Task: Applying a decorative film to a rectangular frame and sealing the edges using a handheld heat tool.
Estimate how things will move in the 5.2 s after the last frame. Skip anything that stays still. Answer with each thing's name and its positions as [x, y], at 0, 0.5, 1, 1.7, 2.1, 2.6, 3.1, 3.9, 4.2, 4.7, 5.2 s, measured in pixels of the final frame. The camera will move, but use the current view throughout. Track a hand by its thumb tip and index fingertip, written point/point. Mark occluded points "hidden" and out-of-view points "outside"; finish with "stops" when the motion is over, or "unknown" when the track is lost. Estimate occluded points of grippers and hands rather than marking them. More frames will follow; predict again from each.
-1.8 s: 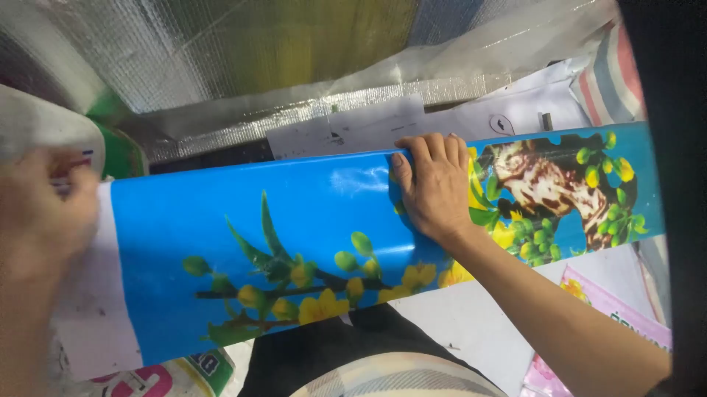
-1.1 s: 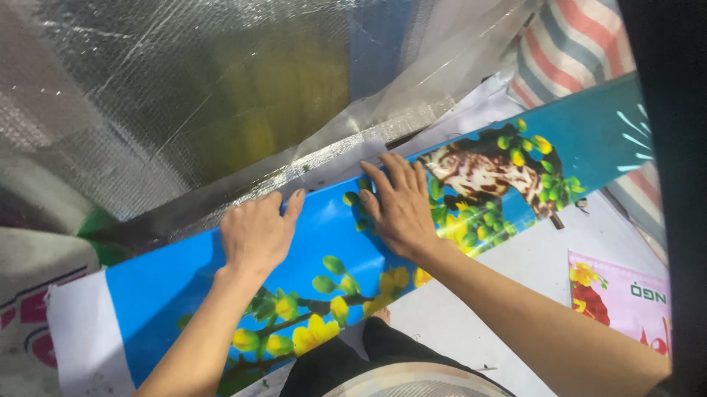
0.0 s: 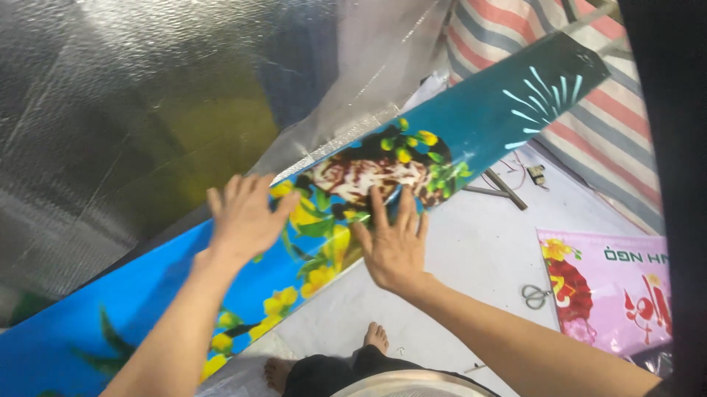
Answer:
blue floral printed film: [326, 221] [343, 208] [335, 204] [374, 181] [378, 172] [398, 161] [426, 142] [433, 130] [398, 151] [413, 151] [417, 151]
left hand: [291, 190]/[271, 180] [346, 229]/[296, 160] [319, 250]/[279, 168] [384, 213]/[355, 130] [372, 213]/[350, 134] [372, 243]/[347, 149] [439, 181]/[405, 108] [467, 178]/[420, 91] [467, 169]/[436, 92] [458, 173]/[439, 94] [457, 171]/[437, 96]
right hand: [351, 222]/[373, 186] [372, 250]/[368, 192] [388, 206]/[386, 154] [384, 203]/[384, 147] [406, 201]/[401, 127] [436, 178]/[433, 115] [446, 181]/[440, 107] [473, 150]/[459, 82] [464, 164]/[455, 89] [519, 126]/[489, 64] [506, 130]/[489, 69]

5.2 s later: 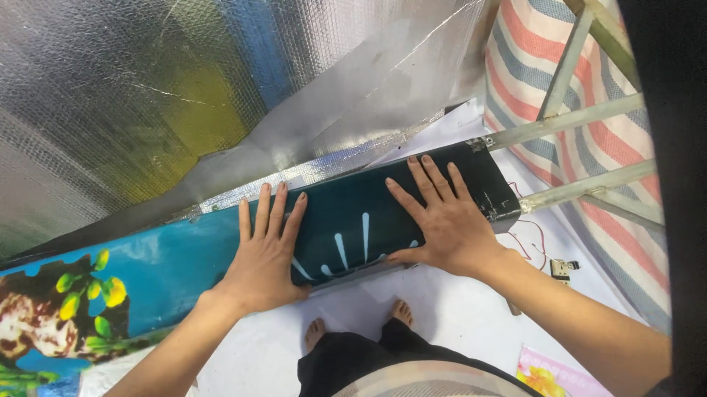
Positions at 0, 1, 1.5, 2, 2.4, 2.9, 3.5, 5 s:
blue floral printed film: [226, 265] [231, 251] [228, 250] [226, 251] [227, 250] [233, 264] [227, 272] [231, 259]
left hand: [311, 289]/[304, 196] [324, 188]/[301, 180] [328, 188]/[304, 173] [371, 242]/[333, 167] [375, 245]/[334, 161] [381, 245]/[338, 165] [364, 256]/[336, 166] [376, 251]/[338, 167]
right hand: [390, 262]/[386, 180] [384, 258]/[384, 187] [381, 254]/[384, 193] [370, 256]/[385, 188] [398, 252]/[413, 202] [497, 224]/[497, 230] [423, 176]/[424, 169] [488, 231]/[481, 202]

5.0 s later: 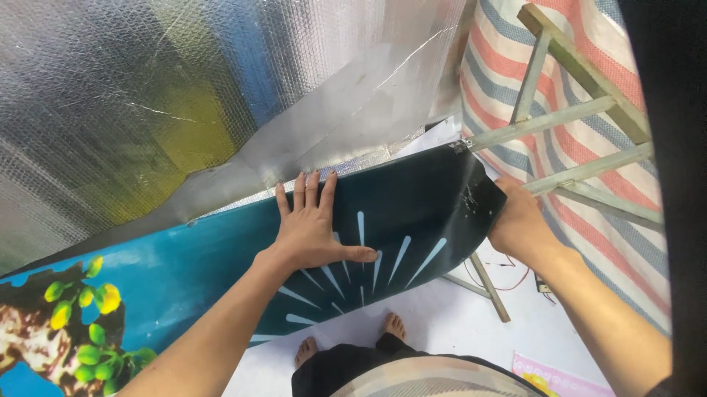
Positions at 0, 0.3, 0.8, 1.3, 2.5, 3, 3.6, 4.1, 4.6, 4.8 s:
blue floral printed film: [232, 270] [230, 271] [231, 271] [232, 266] [225, 278] [234, 276] [243, 269] [259, 271] [263, 277] [269, 281]
left hand: [376, 254]/[334, 172] [376, 255]/[334, 173] [374, 257]/[333, 174] [372, 260]/[333, 175] [367, 266]/[325, 179] [382, 258]/[336, 193] [437, 250]/[425, 187] [471, 296]/[473, 212] [471, 229]/[465, 209] [460, 202]/[457, 210]
right hand: [489, 228]/[481, 199] [495, 231]/[485, 198] [496, 226]/[479, 212] [468, 214]/[468, 203] [481, 224]/[476, 226] [477, 224]/[481, 242] [487, 222]/[485, 235] [479, 218]/[487, 227] [527, 214]/[502, 223] [511, 232]/[492, 233]

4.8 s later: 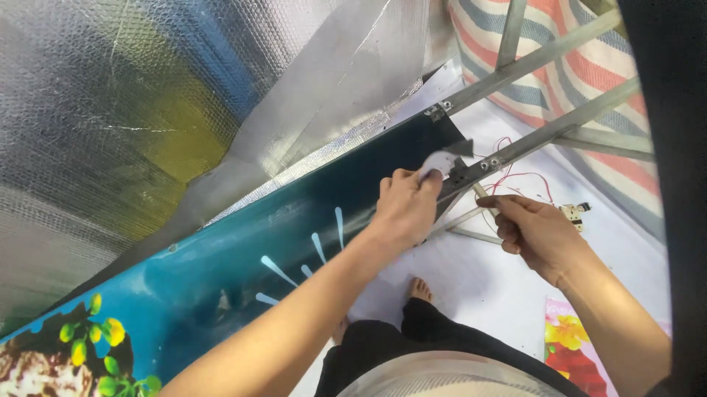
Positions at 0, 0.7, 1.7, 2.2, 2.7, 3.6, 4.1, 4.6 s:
blue floral printed film: [243, 276] [243, 273] [245, 269] [249, 269] [244, 268] [248, 258] stops
left hand: [435, 176]/[438, 184] [445, 206]/[443, 173] [437, 245]/[442, 179] [445, 205]/[442, 179] [432, 170]/[435, 180] [447, 221]/[443, 179] [451, 236]/[446, 169] [465, 238]/[449, 166]
right hand: [500, 201]/[481, 203] [517, 166]/[476, 193] [486, 181]/[489, 194] [506, 131]/[479, 160] [455, 193]/[447, 195] [479, 165]/[482, 179] [486, 170]/[488, 171] [506, 143]/[484, 136]

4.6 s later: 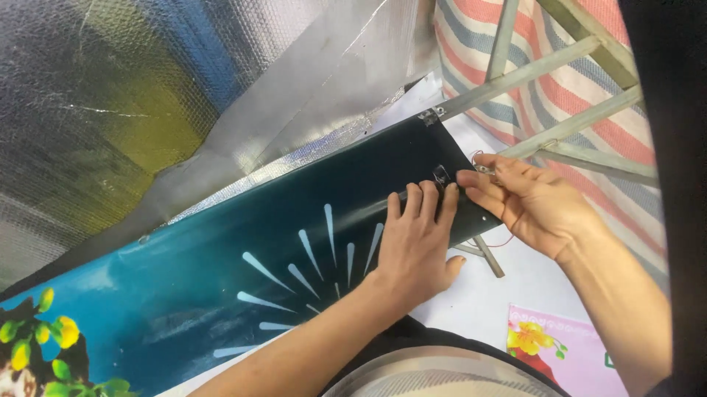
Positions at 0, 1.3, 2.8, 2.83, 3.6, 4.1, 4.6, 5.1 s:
blue floral printed film: [243, 276] [255, 276] [261, 281] [261, 281] [264, 280] [265, 281] [265, 279] [263, 272]
left hand: [461, 256]/[447, 185] [462, 241]/[462, 187] [450, 228]/[459, 180] [450, 229]/[459, 181] [457, 229]/[458, 181] [456, 232]/[457, 183] [455, 234]/[459, 187] [457, 236]/[462, 190]
right hand: [501, 165]/[479, 158] [473, 162]/[472, 157] [475, 167]/[472, 155] [475, 167]/[472, 155] [479, 178]/[470, 168] [482, 178]/[472, 168] [480, 184]/[476, 173] [472, 177]/[475, 166]

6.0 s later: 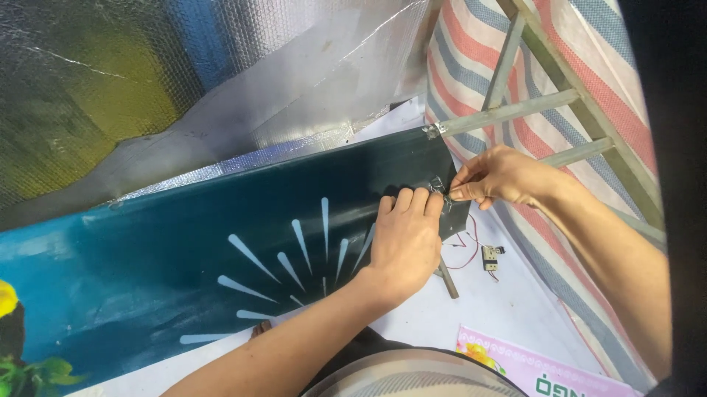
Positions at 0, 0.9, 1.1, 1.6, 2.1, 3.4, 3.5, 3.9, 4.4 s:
left hand: [432, 231]/[439, 198] [421, 216]/[438, 201] [424, 215]/[439, 202] [422, 229]/[436, 202] [421, 232]/[431, 189] [415, 234]/[435, 197] [415, 234]/[437, 198] [416, 239]/[443, 203] [415, 242]/[440, 199]
right hand: [450, 200]/[454, 188] [455, 204]/[459, 195] [462, 213]/[467, 208] [440, 215]/[444, 206] [430, 242]/[437, 224] [449, 194]/[450, 186] [446, 193]/[446, 187] [440, 189]/[444, 183] [440, 188]/[447, 182]

